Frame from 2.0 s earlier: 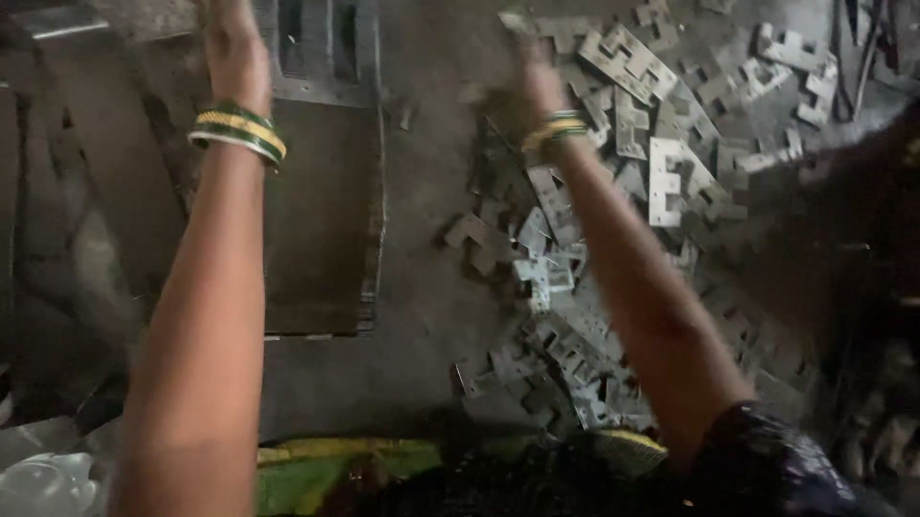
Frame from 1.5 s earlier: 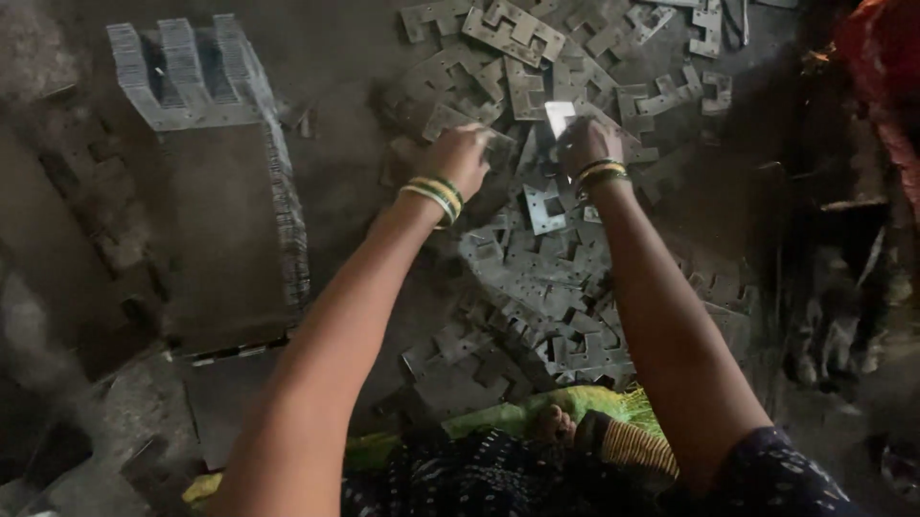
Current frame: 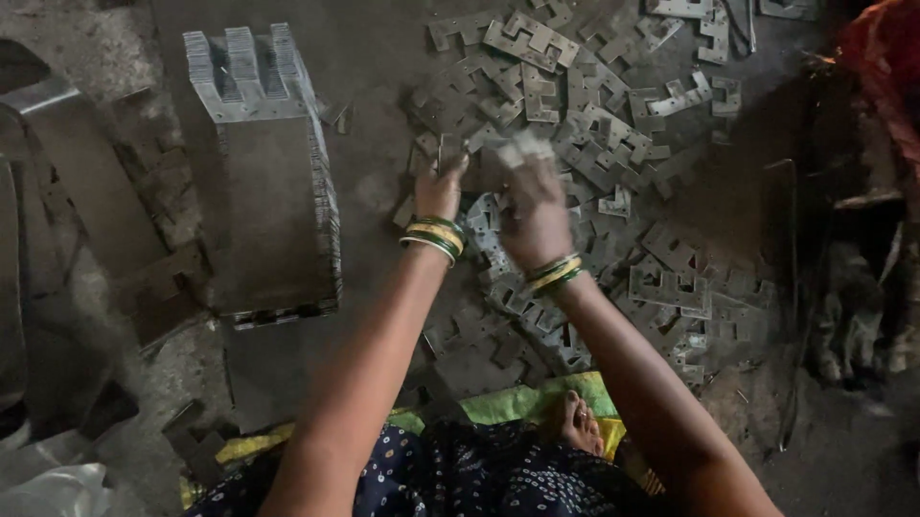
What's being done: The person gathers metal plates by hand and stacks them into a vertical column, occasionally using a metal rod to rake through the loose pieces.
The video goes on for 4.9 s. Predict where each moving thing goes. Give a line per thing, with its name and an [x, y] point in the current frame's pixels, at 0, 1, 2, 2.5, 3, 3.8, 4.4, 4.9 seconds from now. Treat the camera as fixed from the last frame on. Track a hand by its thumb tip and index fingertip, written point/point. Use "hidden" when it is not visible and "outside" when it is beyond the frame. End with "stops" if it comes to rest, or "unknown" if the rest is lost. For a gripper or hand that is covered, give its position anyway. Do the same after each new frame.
bunch of E-shaped metal plates: [443, 155] [386, 188] [412, 230] [419, 227] [421, 217] [410, 217] [424, 239] [405, 232]
left hand: [463, 151]/[441, 141] [396, 188]/[370, 170] [382, 183]/[391, 179] [413, 199]/[420, 197] [373, 177]/[401, 190] [359, 179]/[392, 179] [439, 240]/[427, 212] [357, 176]/[385, 180]
right hand: [517, 196]/[512, 148] [494, 181]/[489, 175] [491, 199]/[476, 188] [501, 196]/[518, 169] [503, 188]/[502, 148] [490, 179]/[469, 171] [497, 170]/[491, 146] [494, 212]/[475, 181]

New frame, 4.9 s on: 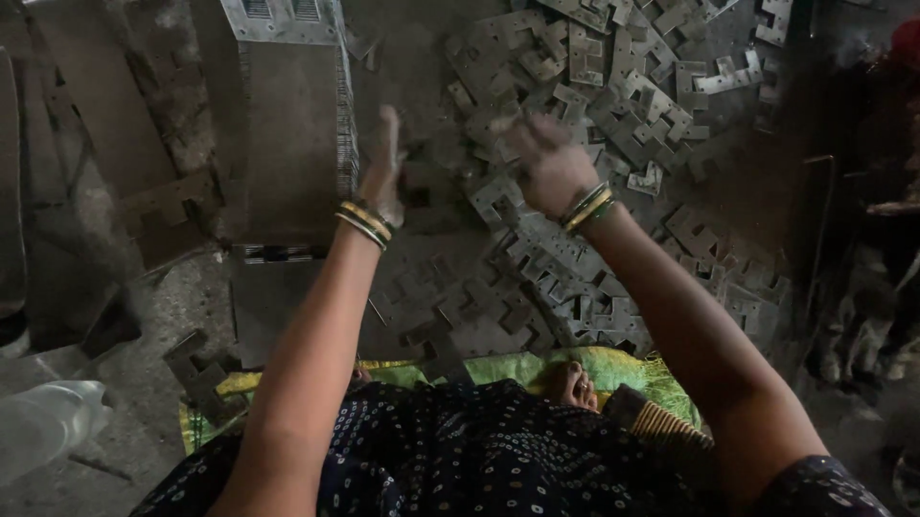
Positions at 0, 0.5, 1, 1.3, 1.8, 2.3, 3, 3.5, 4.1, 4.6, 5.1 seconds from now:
bunch of E-shaped metal plates: [427, 187] [429, 197] [434, 201] [442, 194] [452, 201] [433, 209] [482, 200] [478, 180] [460, 186] [462, 197] [441, 186]
left hand: [387, 119]/[411, 129] [406, 144]/[417, 157] [409, 145]/[425, 150] [413, 136]/[439, 147] [431, 146]/[452, 152] [410, 162]/[430, 162] [416, 137]/[437, 148] [428, 138]/[492, 141] [396, 148]/[436, 129] [437, 153]/[456, 154] [421, 144]/[439, 140]
right hand: [523, 176]/[508, 141] [516, 176]/[501, 147] [504, 206]/[513, 176] [515, 181]/[511, 156] [561, 154]/[545, 124] [623, 148]/[638, 111] [592, 194]/[620, 169] [567, 157]/[595, 144] [563, 150]/[547, 110] [610, 144]/[598, 121] [515, 136]/[539, 111]

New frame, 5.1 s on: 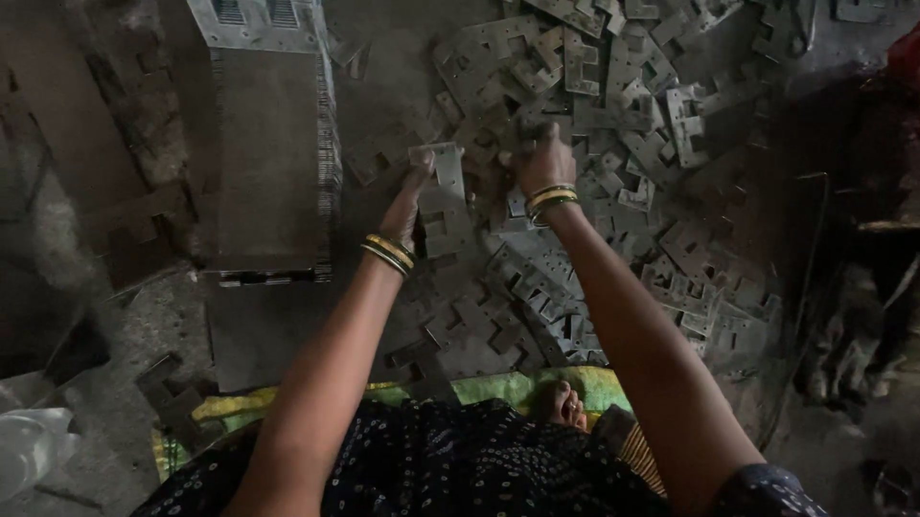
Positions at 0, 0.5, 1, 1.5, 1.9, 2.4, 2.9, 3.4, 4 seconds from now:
bunch of E-shaped metal plates: [441, 204] [448, 198] [444, 190] [427, 194] [424, 186] [431, 207] [406, 199] [404, 185] [423, 186]
left hand: [423, 163]/[441, 158] [436, 165]/[447, 164] [419, 154]/[442, 150] [382, 158]/[403, 148] [383, 168]/[399, 137] [395, 161]/[415, 156] [378, 166]/[398, 153] [386, 158]/[402, 154] [399, 174]/[420, 172]
right hand: [516, 156]/[541, 132] [588, 165]/[591, 152] [565, 150]/[562, 137] [510, 141]/[481, 113] [530, 174]/[505, 155] [530, 192]/[512, 168] [461, 204]/[466, 170] [505, 162]/[492, 146] [549, 169]/[531, 146]

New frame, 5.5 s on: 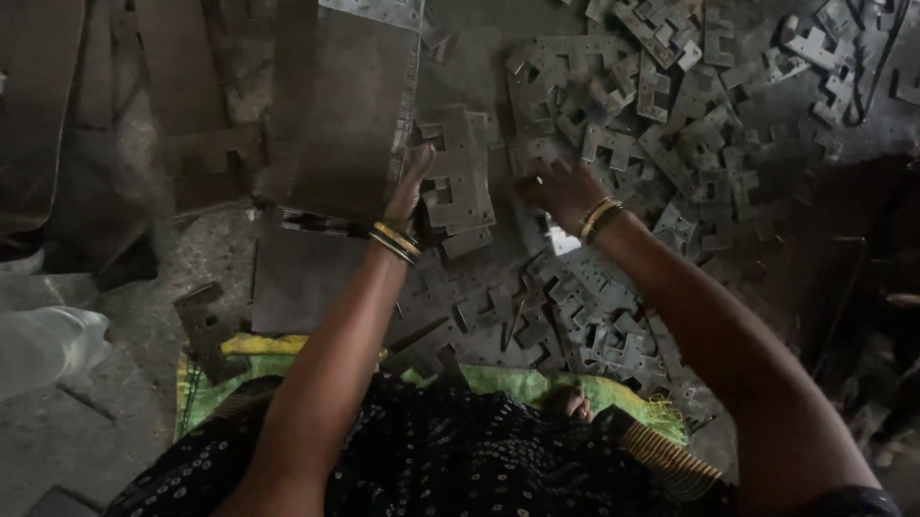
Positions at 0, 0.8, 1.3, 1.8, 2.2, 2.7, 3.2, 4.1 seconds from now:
bunch of E-shaped metal plates: [457, 177] [461, 187] [464, 191] [431, 167] [408, 155] [404, 128] [380, 171] [324, 153]
left hand: [425, 151]/[445, 152] [429, 156]/[446, 158] [433, 160]/[458, 165] [402, 151]/[425, 148] [380, 143]/[403, 133] [403, 161]/[390, 127] [352, 215]/[345, 155] [256, 101]/[269, 90]
right hand: [550, 205]/[518, 191] [571, 208]/[600, 172] [561, 161]/[559, 129] [477, 150]/[472, 129] [507, 130]/[516, 111] [438, 155]/[473, 67] [379, 197]/[389, 116] [346, 190]/[370, 106]

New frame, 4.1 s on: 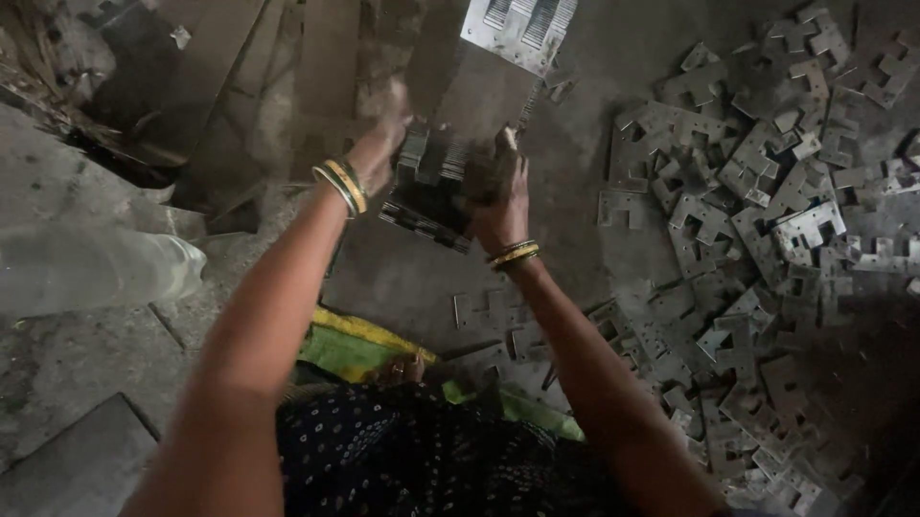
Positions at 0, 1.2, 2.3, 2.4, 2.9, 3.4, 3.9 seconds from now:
bunch of E-shaped metal plates: [443, 161] hidden hidden hidden [502, 74] stops
small bunch of E-shaped metal plates: hidden hidden [574, 279] [590, 274] [593, 275] [564, 248] [552, 262]
left hand: [406, 103]/[408, 94] [539, 271]/[536, 254] [537, 289]/[538, 270] [549, 280]/[558, 257] [567, 272]/[577, 248] [573, 246]/[571, 230] [568, 234]/[571, 240]
right hand: [457, 199]/[505, 130] [592, 315]/[603, 279] [730, 289]/[731, 274] [733, 286]/[734, 275] [703, 268]/[713, 231] [675, 293]/[685, 264] [655, 266]/[665, 230]

